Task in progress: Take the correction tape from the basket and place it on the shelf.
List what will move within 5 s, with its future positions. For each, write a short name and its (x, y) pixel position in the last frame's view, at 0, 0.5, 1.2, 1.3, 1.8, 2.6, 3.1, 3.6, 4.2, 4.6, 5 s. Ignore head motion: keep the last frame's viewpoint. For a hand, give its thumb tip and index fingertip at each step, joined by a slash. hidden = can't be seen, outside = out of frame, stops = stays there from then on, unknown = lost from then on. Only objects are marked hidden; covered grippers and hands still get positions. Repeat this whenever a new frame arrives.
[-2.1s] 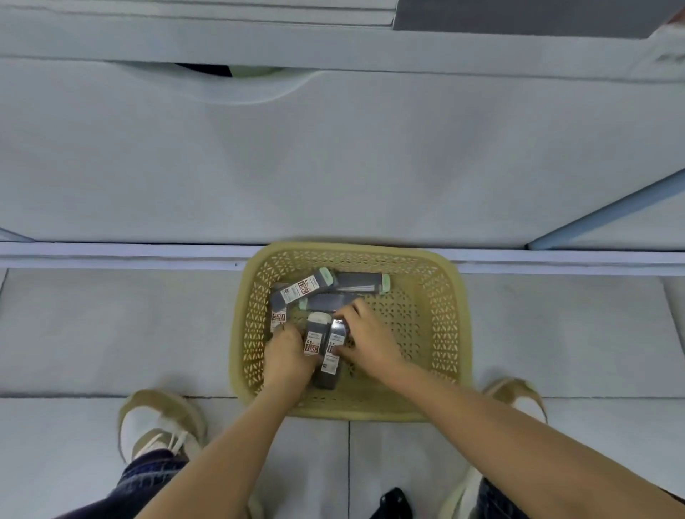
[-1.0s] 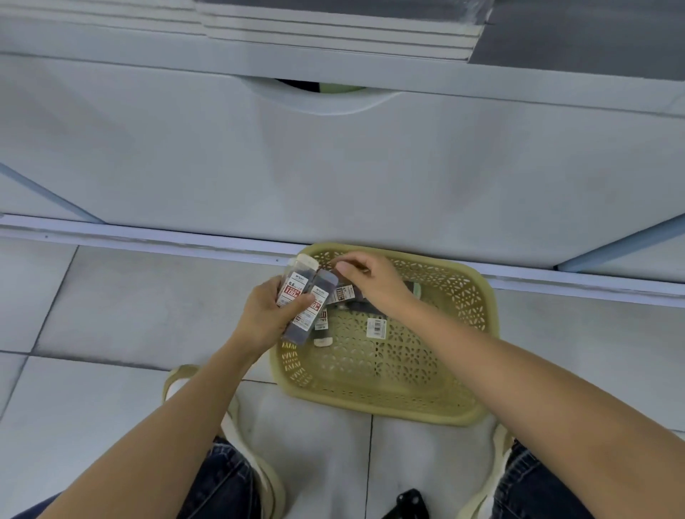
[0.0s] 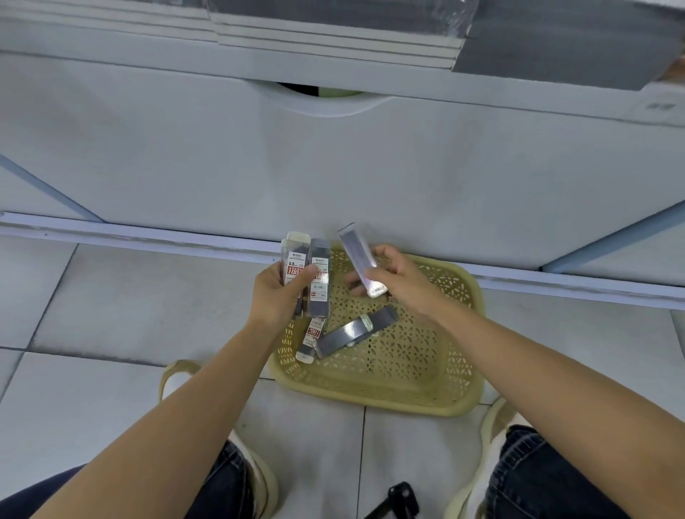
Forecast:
cream-capped slim refill case: (295, 268) (323, 286) (343, 282) (340, 278) (354, 237) hidden hidden hidden hidden hidden hidden
gray slim refill case: (319, 278) (340, 307) (360, 286) (364, 282) (387, 258) hidden hidden hidden hidden hidden hidden
green-capped slim refill case: (362, 260) (373, 293) (369, 295) (371, 289) (437, 230) hidden hidden hidden hidden hidden hidden
left hand: (313, 267)/(313, 272) (341, 292)/(338, 294) (361, 285)/(366, 285) (358, 278)/(367, 279) (394, 247)/(388, 245) unknown
right hand: (361, 272)/(357, 257) (377, 285)/(364, 273) (371, 275)/(362, 261) (377, 266)/(368, 258) (450, 204)/(436, 202) unknown

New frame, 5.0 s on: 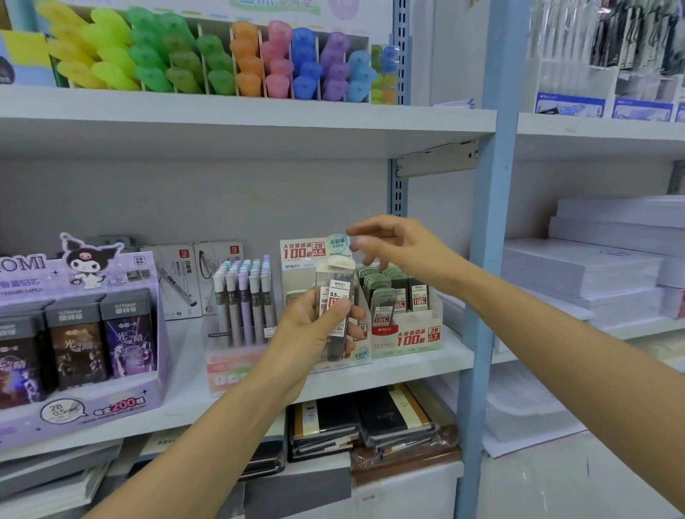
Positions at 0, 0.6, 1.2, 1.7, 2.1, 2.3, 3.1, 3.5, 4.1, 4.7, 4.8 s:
cream-capped slim refill case: (338, 303) (277, 306) (234, 321) (246, 327) (293, 288) (315, 273) (296, 301) (279, 330) hidden hidden hidden
gray slim refill case: (323, 300) (361, 266) (292, 290) (288, 311) hidden hidden hidden hidden hidden hidden hidden
left hand: (346, 299)/(350, 290) (279, 290)/(296, 282) (244, 311)/(250, 302) (253, 318)/(255, 306) (267, 313)/(272, 292) (265, 350)/(270, 310) (264, 374)/(269, 317) (199, 493)/(203, 448) outside outside outside
right hand: (355, 241)/(344, 232) (380, 222)/(370, 224) (292, 261)/(288, 250) (291, 254)/(288, 253) (305, 255)/(298, 260) (325, 245)/(321, 246) (303, 295)/(299, 273) (228, 446)/(218, 444) outside outside outside

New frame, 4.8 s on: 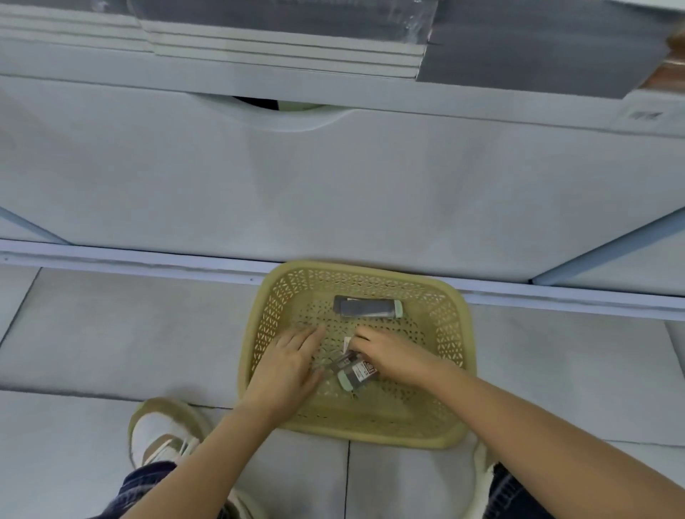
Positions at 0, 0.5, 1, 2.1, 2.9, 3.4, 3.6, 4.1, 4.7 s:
green-capped slim refill case: (323, 354) (301, 350) (295, 342) hidden (281, 318) (281, 326) (283, 323) (290, 323) (288, 314)
green-capped slim refill case: (360, 371) (363, 326) (318, 327) (243, 318) (290, 320) (289, 327) (290, 325) (297, 323) (296, 314)
cream-capped slim refill case: hidden hidden hidden (303, 369) (311, 331) (304, 337) (304, 336) (310, 337) (304, 319)
green-capped slim refill case: (369, 307) (369, 307) (369, 307) (369, 307) (360, 306) (365, 331) (382, 323) (380, 343) (384, 331)
green-capped slim refill case: hidden hidden hidden hidden hidden (351, 333) (351, 333) (352, 332) (363, 353)
left hand: (322, 368)/(323, 329) (304, 345)/(319, 347) (319, 341)/(319, 331) (253, 324)/(256, 322) (314, 323)/(309, 318) (306, 329)/(303, 321) (306, 329)/(305, 321) (313, 329)/(314, 324) (313, 326)/(309, 329)
right hand: (360, 352)/(349, 347) (357, 321)/(347, 322) (320, 319)/(319, 312) (320, 361)/(320, 355) (369, 326)/(368, 294) (369, 341)/(367, 318) (383, 316)/(375, 319) (368, 356)/(373, 330) (375, 353)/(371, 345)

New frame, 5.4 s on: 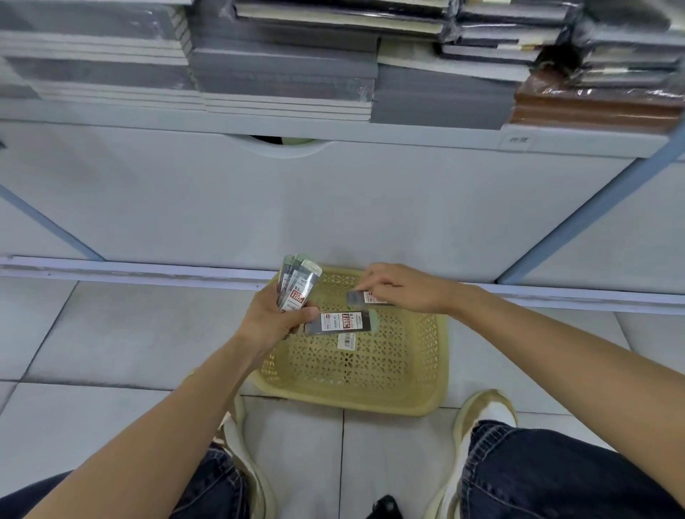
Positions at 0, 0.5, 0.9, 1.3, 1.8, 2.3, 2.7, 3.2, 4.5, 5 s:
green-capped slim refill case: (286, 278) (290, 277) (287, 255) (302, 179) outside outside outside hidden hidden hidden
green-capped slim refill case: (292, 278) (296, 272) (295, 252) (313, 183) outside outside outside hidden hidden hidden
cream-capped slim refill case: (301, 288) (304, 282) (304, 264) (325, 191) outside outside outside outside outside outside
green-capped slim refill case: (371, 297) (365, 313) (350, 276) (363, 198) outside hidden hidden outside hidden hidden
green-capped slim refill case: (340, 322) (319, 321) (323, 298) (341, 236) hidden hidden hidden hidden hidden hidden
left hand: (318, 313)/(305, 297) (329, 294)/(318, 288) (334, 280)/(323, 270) (347, 197)/(351, 191) outside outside outside unknown
right hand: (366, 289)/(352, 294) (354, 311)/(359, 314) (364, 272)/(350, 257) (374, 179)/(365, 159) outside unknown

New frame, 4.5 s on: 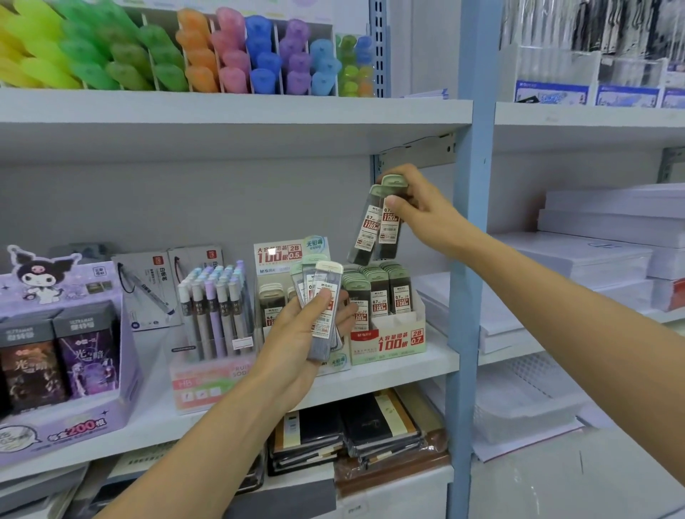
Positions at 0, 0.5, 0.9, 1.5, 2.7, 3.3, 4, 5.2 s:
green-capped slim refill case: (300, 291) (295, 297) (295, 297) (300, 296) (337, 306) (315, 288) (311, 298) (352, 314)
green-capped slim refill case: (310, 289) (308, 293) (309, 293) (314, 292) (351, 310) (411, 256) (372, 285) hidden
cream-capped slim refill case: (323, 308) (321, 320) (322, 320) (325, 320) (354, 339) (323, 330) (322, 337) (354, 354)
green-capped slim refill case: (391, 219) (396, 234) (378, 281) (371, 270) hidden hidden hidden hidden
green-capped slim refill case: (369, 227) (372, 247) (359, 275) hidden hidden hidden hidden hidden
left hand: (331, 290)/(336, 277) (329, 301)/(335, 289) (329, 300)/(335, 287) (333, 301)/(337, 288) (369, 331)/(367, 314) (332, 313)/(340, 306) (331, 321)/(339, 315) (367, 340)/(373, 332)
right hand: (387, 198)/(380, 184) (391, 213)/(383, 198) (367, 262)/(358, 254) (375, 248)/(362, 239) (355, 269)/(348, 280) (424, 224)/(415, 230) (369, 267)/(360, 254) (378, 259)/(367, 252)

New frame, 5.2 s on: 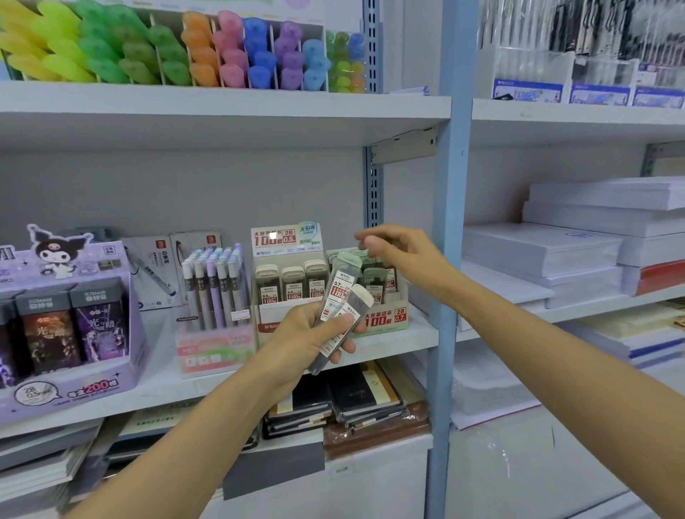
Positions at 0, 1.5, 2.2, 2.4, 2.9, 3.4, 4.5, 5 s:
cream-capped slim refill case: (340, 326) (323, 315) (299, 271) (298, 278) (291, 287) stops
purple Kuromi display box: (51, 330) (51, 330) (51, 330) (51, 330) (51, 330) (52, 329) (87, 321) (78, 326)
left hand: (352, 313)/(358, 306) (334, 307)/(335, 291) (269, 364)/(273, 312) (267, 362)/(275, 311) (255, 356)/(262, 304) (120, 391)/(128, 357) (219, 353)/(170, 305) (295, 351)/(281, 294)
right hand: (363, 241)/(354, 235) (347, 249)/(339, 240) (294, 251)/(292, 238) (286, 261)/(286, 250) (278, 266)/(273, 249) (194, 335)/(187, 306) (290, 329)/(284, 317) (378, 309)/(382, 290)

